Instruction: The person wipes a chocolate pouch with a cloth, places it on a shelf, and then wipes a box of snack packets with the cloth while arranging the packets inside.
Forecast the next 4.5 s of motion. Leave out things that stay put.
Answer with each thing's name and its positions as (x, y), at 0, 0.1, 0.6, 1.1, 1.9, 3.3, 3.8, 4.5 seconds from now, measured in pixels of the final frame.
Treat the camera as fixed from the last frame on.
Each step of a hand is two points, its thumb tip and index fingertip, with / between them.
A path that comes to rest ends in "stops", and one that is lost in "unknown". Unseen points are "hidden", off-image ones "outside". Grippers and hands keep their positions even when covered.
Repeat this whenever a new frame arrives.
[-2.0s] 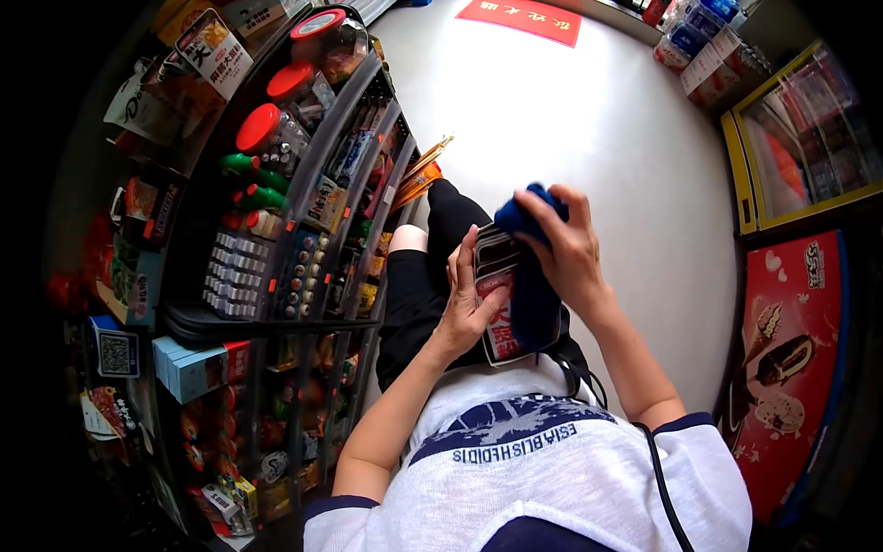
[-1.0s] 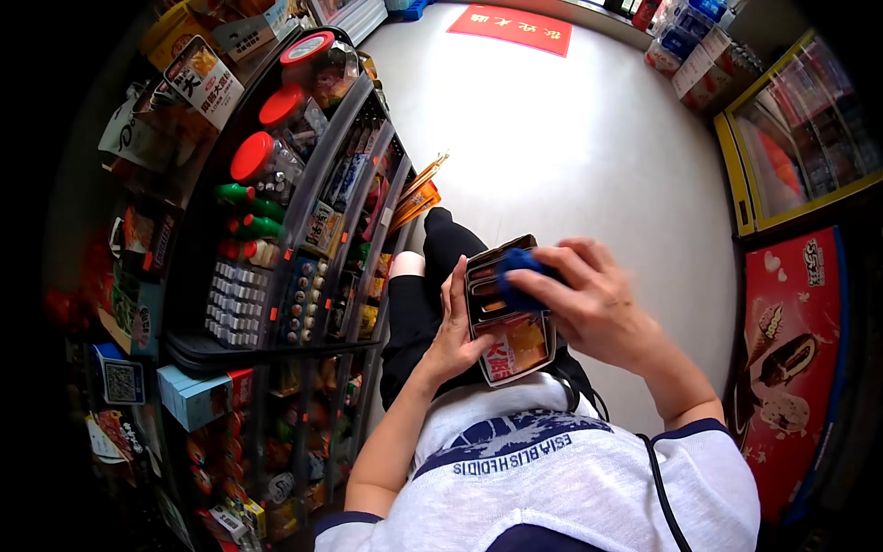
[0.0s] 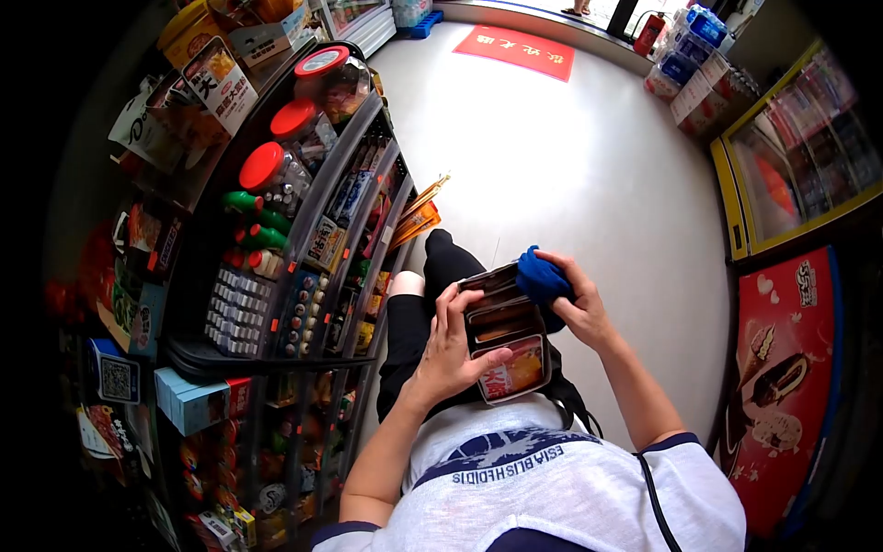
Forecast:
blue cleaning cloth: (544, 280) (549, 274) (504, 272) (564, 248) (576, 272) (481, 325) (525, 331) (535, 336)
left hand: (511, 359)/(481, 292) (516, 362)/(489, 307) (508, 359)/(487, 317) (509, 362)/(489, 316) (500, 380)/(484, 314) (478, 344)/(467, 328) (488, 355)/(479, 330) (481, 354)/(478, 329)
right hand: (562, 299)/(539, 259) (567, 293)/(546, 250) (533, 292)/(503, 291) (578, 273)/(557, 261) (598, 289)/(577, 259) (496, 332)/(496, 320) (540, 345)/(521, 326) (549, 359)/(528, 336)

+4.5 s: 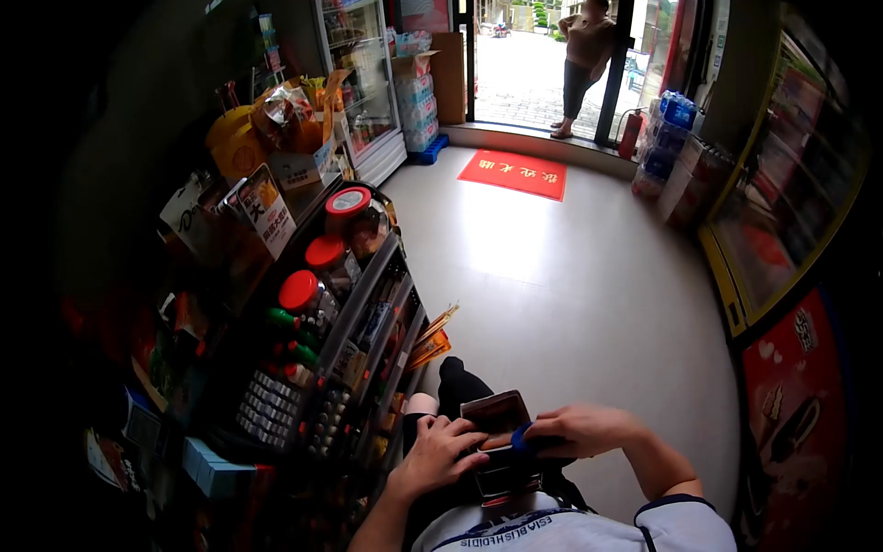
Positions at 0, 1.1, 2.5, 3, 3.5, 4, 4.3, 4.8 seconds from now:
blue cleaning cloth: (527, 440) (510, 397) (529, 400) (543, 415) (477, 420) (535, 392) (558, 414) (537, 408)
left hand: (485, 457)/(482, 438) (473, 394)/(469, 397) (478, 409)/(480, 406) (491, 440)/(491, 427) (476, 407)/(478, 406) (486, 402)/(484, 403) (485, 427)/(487, 421) (481, 406)/(481, 407)
right hand: (539, 457)/(521, 440) (531, 419)/(515, 407) (553, 420)/(534, 406) (553, 427)/(539, 405) (504, 439)/(485, 431) (546, 414)/(545, 412) (578, 417)/(565, 407) (558, 424)/(541, 406)

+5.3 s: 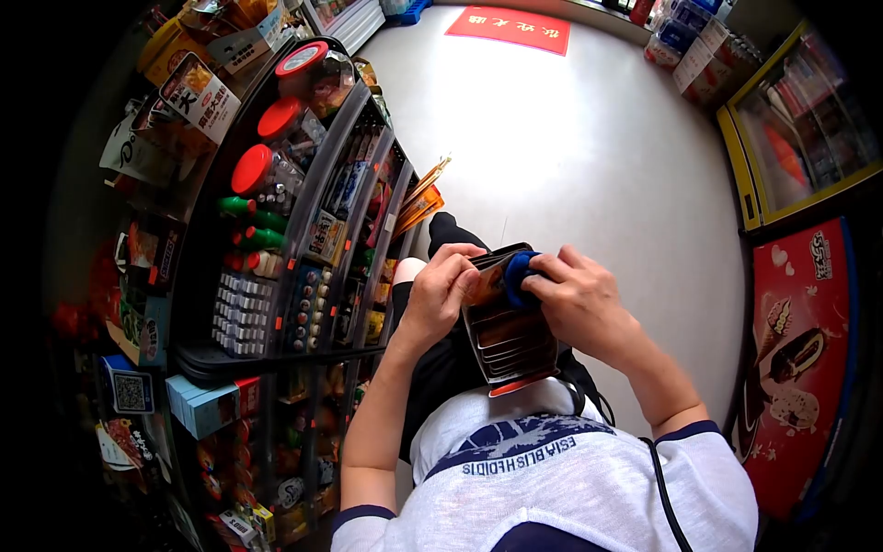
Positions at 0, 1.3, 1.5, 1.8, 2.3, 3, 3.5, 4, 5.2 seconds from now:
blue cleaning cloth: (521, 277) (593, 311) (585, 293) (564, 208) (516, 309) (597, 268) (554, 279) (554, 289) (519, 301)
cardboard box of snack packets: (509, 320) (523, 345) (523, 345) (523, 345) (523, 345) (509, 326) (506, 326) (506, 321) (506, 314)
white and orange snack packet: hidden (511, 296) (486, 299) (480, 277) (464, 253) (557, 244) (514, 256) (492, 263) hidden
left hand: (472, 266)/(470, 275) (411, 310)/(517, 274) (404, 326)/(518, 261) (429, 291)/(496, 237) (415, 235)/(479, 205) (478, 295)/(472, 283) (470, 318)/(476, 307) (478, 310)/(482, 300) (477, 298)/(470, 294)
right hand: (549, 297)/(538, 291) (565, 306)/(550, 285) (551, 284)/(552, 263) (552, 236)/(555, 172) (557, 335)/(530, 330) (581, 256)/(575, 234) (537, 268)/(529, 252) (530, 285)/(531, 262) (526, 322)/(494, 282)

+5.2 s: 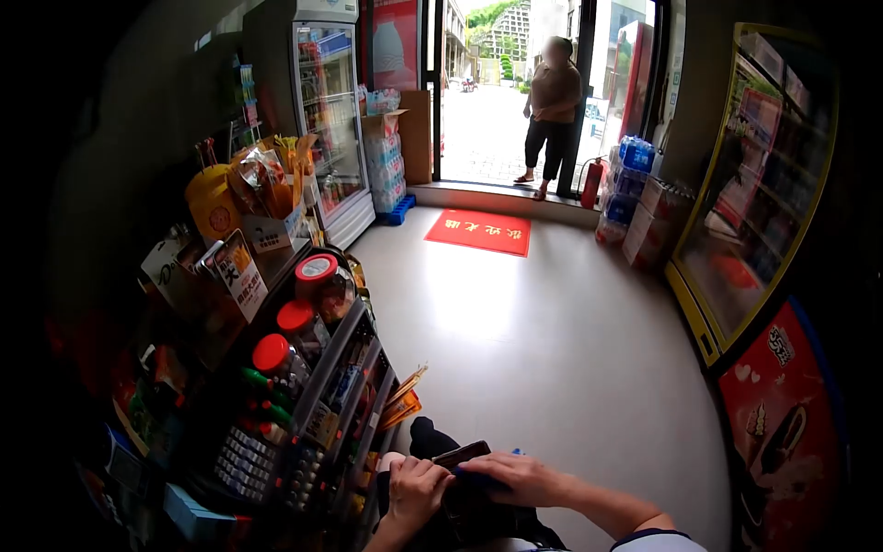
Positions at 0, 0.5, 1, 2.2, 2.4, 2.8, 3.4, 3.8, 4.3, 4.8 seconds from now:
blue cleaning cloth: (480, 477) (457, 455) (492, 455) (488, 465) (467, 459) (491, 463) (465, 484) (519, 470) (512, 471) (465, 463)
cardboard box of snack packets: (472, 487) (466, 501) (468, 495) (466, 497) (467, 509) (466, 496) stops
left hand: (451, 478)/(446, 476) (427, 470)/(427, 464) (437, 471)/(439, 467) (435, 471)/(434, 473) (429, 472)/(429, 472) (433, 471)/(432, 471) (431, 473)/(433, 470) (455, 509)/(447, 490) (459, 514)/(451, 500) (437, 474)/(439, 469)
right hand: (487, 492)/(461, 466) (461, 490)/(422, 482) (482, 502)/(453, 484) (474, 508)/(453, 501) (463, 496)/(440, 483) (471, 507)/(457, 500) (495, 495)/(470, 487) (541, 465)/(515, 451) (537, 468)/(509, 454) (473, 489)/(453, 474)

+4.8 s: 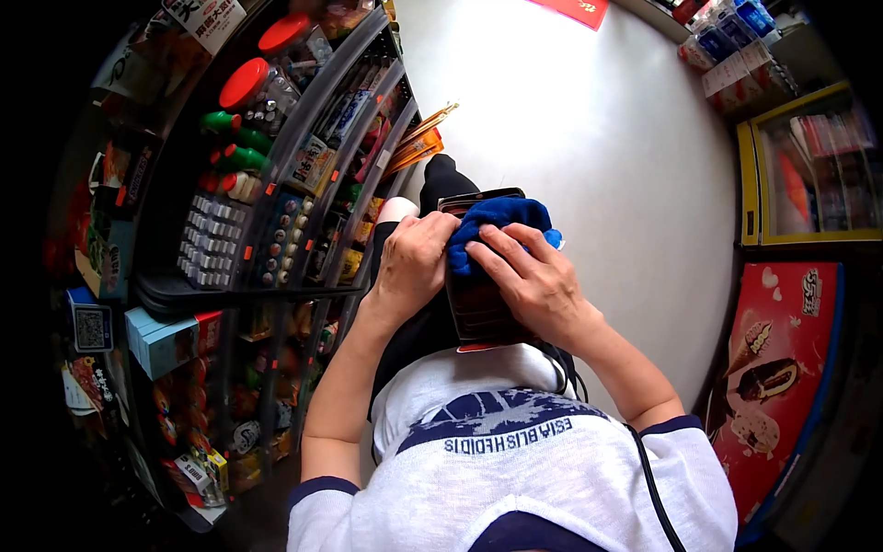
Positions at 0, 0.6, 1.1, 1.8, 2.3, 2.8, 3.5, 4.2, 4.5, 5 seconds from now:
blue cleaning cloth: (499, 228) (520, 270) (573, 268) (499, 240) (523, 289) (547, 278) (509, 264) hidden hidden hidden
cardboard box of snack packets: (487, 275) (488, 276) (488, 277) (488, 268) (491, 267) (485, 273) (492, 263) (497, 270) (491, 265) (502, 264)
left hand: (452, 238)/(457, 231) (456, 243)/(471, 236) (473, 309)/(476, 275) (456, 236)/(459, 231) (470, 250)/(470, 248) (461, 291)/(457, 280) (466, 251)/(463, 251) (470, 263)/(472, 267) (478, 280)/(465, 266) (493, 326)/(493, 314)
right hand: (502, 272)/(479, 244) (552, 286)/(519, 263) (601, 280)/(578, 241) (498, 288)/(483, 259) (548, 298)/(529, 280) (579, 284)/(555, 247) (502, 313)/(497, 297) (507, 280)/(533, 226) (509, 265)/(521, 212) (527, 265)/(530, 211)

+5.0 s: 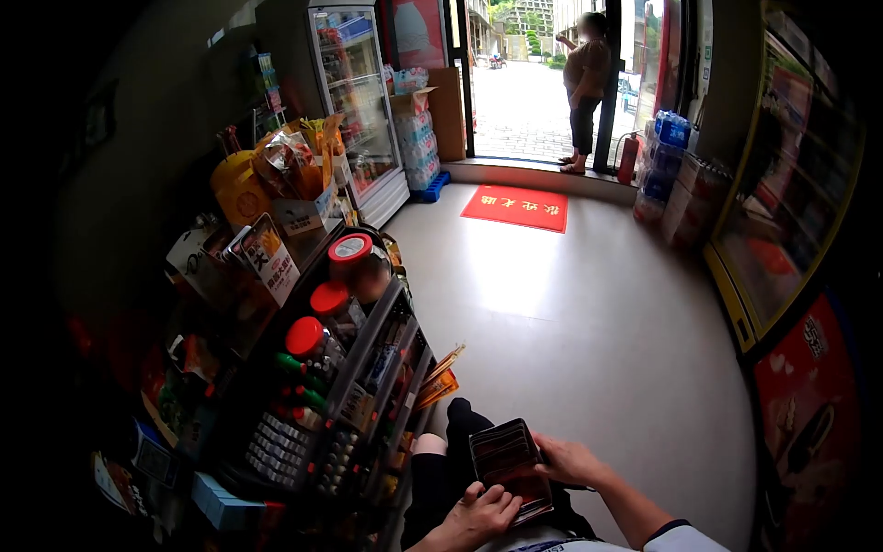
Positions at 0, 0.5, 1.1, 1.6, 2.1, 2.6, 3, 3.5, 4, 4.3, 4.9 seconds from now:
blue cleaning cloth: hidden hidden (570, 478) (565, 463) (513, 473) (552, 464) (533, 472) (508, 478) (540, 476) (553, 473) (543, 470)
cardboard box of snack packets: (512, 472) (506, 469) (508, 473) (510, 474) (499, 477) (502, 478) (498, 480) (495, 480) (501, 479) stops
left hand: (511, 513)/(510, 505) (510, 507)/(511, 502) (496, 490)/(511, 488) (502, 483)/(501, 475) (484, 478)/(485, 477) (485, 489)/(483, 486) (483, 485)/(484, 489) (486, 486)/(484, 486) (488, 481)/(488, 480) (496, 507)/(499, 497) (487, 493)/(493, 487)
right hand: (531, 469)/(527, 433) (529, 467)/(522, 431) (530, 466)/(520, 433) (546, 468)/(542, 432) (528, 502)/(513, 495) (574, 468)/(551, 454) (555, 478)/(532, 459) (531, 498)/(509, 490) (551, 503)/(537, 496) (574, 480)/(552, 467) (559, 499)/(546, 496)

